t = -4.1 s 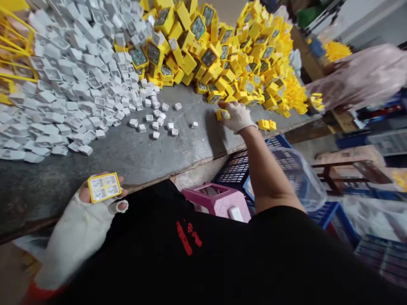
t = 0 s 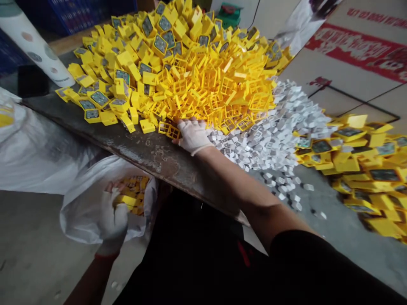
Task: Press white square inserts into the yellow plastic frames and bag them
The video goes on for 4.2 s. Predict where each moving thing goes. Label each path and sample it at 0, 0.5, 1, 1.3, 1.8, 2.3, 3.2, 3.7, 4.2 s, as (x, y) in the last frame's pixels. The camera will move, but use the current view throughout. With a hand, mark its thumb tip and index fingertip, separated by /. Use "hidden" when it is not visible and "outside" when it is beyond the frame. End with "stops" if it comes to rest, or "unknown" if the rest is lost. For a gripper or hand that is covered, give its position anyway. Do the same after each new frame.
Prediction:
yellow plastic grid frame: (174, 132) (197, 160) (231, 201) (257, 209) (256, 204) (260, 205) (251, 207) (262, 234) (268, 252)
white square insert: hidden hidden (285, 181) (285, 181) (297, 201) (280, 216) (264, 216) (269, 243) (280, 257)
white square insert: hidden hidden hidden hidden hidden (310, 205) (282, 197) (283, 234) hidden
left hand: (126, 199)/(119, 182) (170, 178)/(170, 170) (246, 201)/(240, 193) (268, 203)/(255, 196) (257, 194)/(255, 194) (263, 200)/(259, 195) (243, 195)/(258, 200) (259, 214)/(271, 232) (277, 240)/(272, 248)
right hand: (175, 138)/(174, 120) (178, 130)/(178, 136) (231, 208)/(222, 201) (267, 196)/(264, 186) (294, 206)/(279, 187) (271, 220)/(268, 212) (276, 196)/(276, 194) (297, 245)/(268, 228) (303, 257)/(280, 244)

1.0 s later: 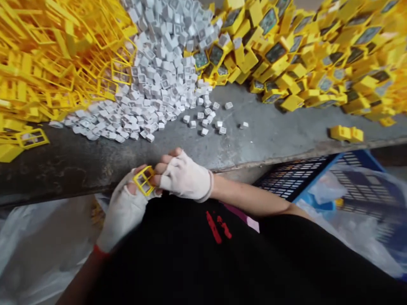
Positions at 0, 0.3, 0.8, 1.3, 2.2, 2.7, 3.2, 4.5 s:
yellow plastic grid frame: (144, 180) (163, 174) (166, 167) (166, 168) (173, 169) (189, 186) (197, 198) (183, 157)
white square insert: (193, 124) (193, 124) (188, 144) (173, 172) (179, 173) (190, 194) (199, 200) hidden
white square insert: hidden hidden hidden (196, 141) (201, 139) (194, 180) hidden hidden
left hand: (142, 178)/(148, 167) (162, 165)/(163, 161) (158, 160)/(162, 158) (161, 164)/(161, 159) (163, 162)/(174, 160) (183, 170)/(193, 181) (202, 182)/(202, 191) (178, 151)/(185, 146)
right hand: (148, 187)/(145, 183) (185, 148)/(180, 140) (187, 150)/(181, 137) (176, 177)/(173, 170) (193, 143)/(196, 139) (202, 184)/(188, 180) (213, 188)/(197, 189) (261, 124)/(256, 120)

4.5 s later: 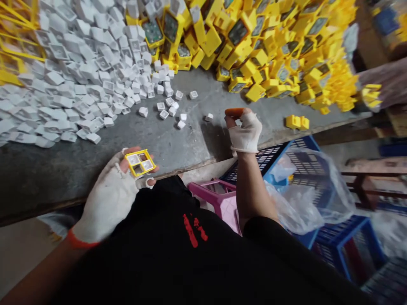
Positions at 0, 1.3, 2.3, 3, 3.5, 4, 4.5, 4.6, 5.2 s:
yellow plastic grid frame: (141, 163) (150, 168) (139, 166) (125, 171) (107, 170) (98, 174) (92, 198) (90, 201) (84, 203)
yellow plastic housing: hidden hidden hidden hidden hidden (184, 27) (151, 148) (151, 148) (134, 154)
white square insert: (209, 117) (177, 149) hidden hidden hidden hidden hidden hidden hidden
white square insert: (183, 117) (183, 117) (180, 126) hidden hidden hidden hidden hidden hidden
left hand: (131, 157)/(136, 150) (140, 165)/(146, 156) (134, 164)/(135, 152) (132, 179)/(119, 155) (96, 169)/(100, 158) (85, 169)/(96, 161) (83, 192)/(88, 184) (78, 196)/(85, 186) (70, 201)/(83, 188)
right hand: (227, 119)/(222, 114) (173, 152)/(175, 145) (173, 131)/(175, 124) (139, 194)/(135, 187) (186, 62)/(184, 55) (176, 36)/(177, 25) (162, 155)/(150, 159) (156, 151)/(153, 143) (134, 167)/(123, 144)

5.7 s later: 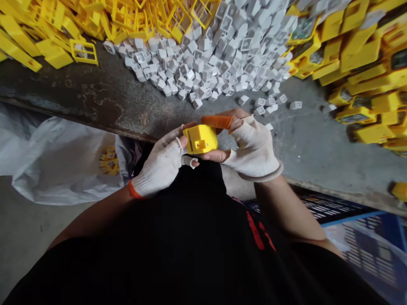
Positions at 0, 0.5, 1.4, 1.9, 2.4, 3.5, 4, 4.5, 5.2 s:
yellow plastic grid frame: (186, 141) (191, 149) (173, 151) hidden hidden (115, 177) hidden hidden hidden
yellow plastic grid frame: (84, 52) (84, 52) (84, 52) (84, 52) (84, 52) (84, 52) (84, 52) (84, 52) (119, 123)
yellow plastic housing: (202, 139) (204, 150) (185, 152) (177, 148) (169, 145) (120, 171) (110, 169) (104, 167) hidden
left hand: (191, 132)/(194, 124) (198, 147)/(201, 132) (188, 107)/(197, 104) unknown
right hand: (197, 160)/(196, 123) (194, 161)/(197, 139) unknown

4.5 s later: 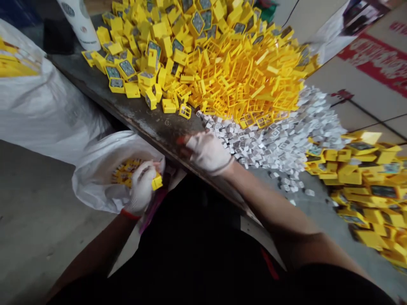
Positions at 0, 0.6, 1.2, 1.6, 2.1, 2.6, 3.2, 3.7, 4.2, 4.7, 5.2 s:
yellow plastic grid frame: (185, 111) (214, 163) (293, 201) (292, 201) (287, 200) (283, 193) (276, 198) (287, 193) (292, 196) (289, 201) (285, 200)
white square insert: (293, 202) (293, 202) (293, 202) (290, 203) (304, 201) hidden hidden hidden hidden hidden hidden
white square insert: hidden hidden (296, 182) (296, 182) (296, 182) (274, 186) (282, 202) hidden hidden hidden hidden
white square insert: hidden hidden hidden hidden hidden hidden (326, 194) (305, 186) (332, 208) (323, 207) (324, 207)
left hand: (151, 169)/(153, 166) (198, 165)/(197, 160) (299, 203)/(275, 191) (300, 199)/(277, 190) (294, 196)/(273, 190) (289, 199)/(272, 178) (267, 210)/(277, 188) (291, 192)/(276, 181) (297, 194)/(283, 185) (290, 198)/(279, 190) (290, 196)/(275, 189)
right hand: (181, 148)/(177, 145) (212, 167)/(213, 170) (296, 196)/(294, 192) (279, 199)/(277, 193) (293, 192)/(285, 185) (270, 185)/(270, 186) (271, 206)/(272, 201) (288, 179)/(293, 177) (289, 207)/(276, 195) (275, 209)/(266, 201) (280, 210)/(266, 201)

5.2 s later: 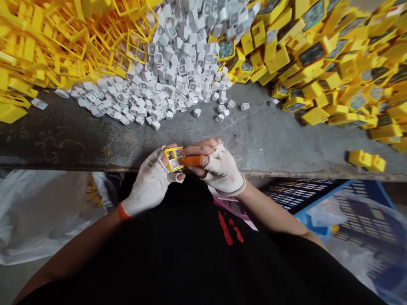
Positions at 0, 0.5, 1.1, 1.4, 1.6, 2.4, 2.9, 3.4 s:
yellow plastic grid frame: (174, 158) (169, 157) (175, 158) (180, 166) (185, 163) (176, 160) (175, 163) (169, 164)
yellow plastic housing: hidden hidden hidden hidden hidden hidden (225, 140) (177, 164)
white square insert: (197, 113) (197, 113) (183, 144) hidden hidden hidden hidden hidden
left hand: (172, 152)/(174, 146) (165, 150)/(167, 145) (169, 147)/(172, 149) (184, 157)/(183, 162) (188, 151)/(186, 155) (172, 161)/(177, 152) (166, 154)/(177, 156) (169, 156)/(173, 149)
right hand: (186, 166)/(177, 162) (190, 158)/(183, 148) (181, 143)/(170, 138) (186, 164)/(168, 159) (211, 148)/(196, 138) (230, 133)/(232, 124) (219, 150)/(213, 132) (176, 185)/(167, 149)

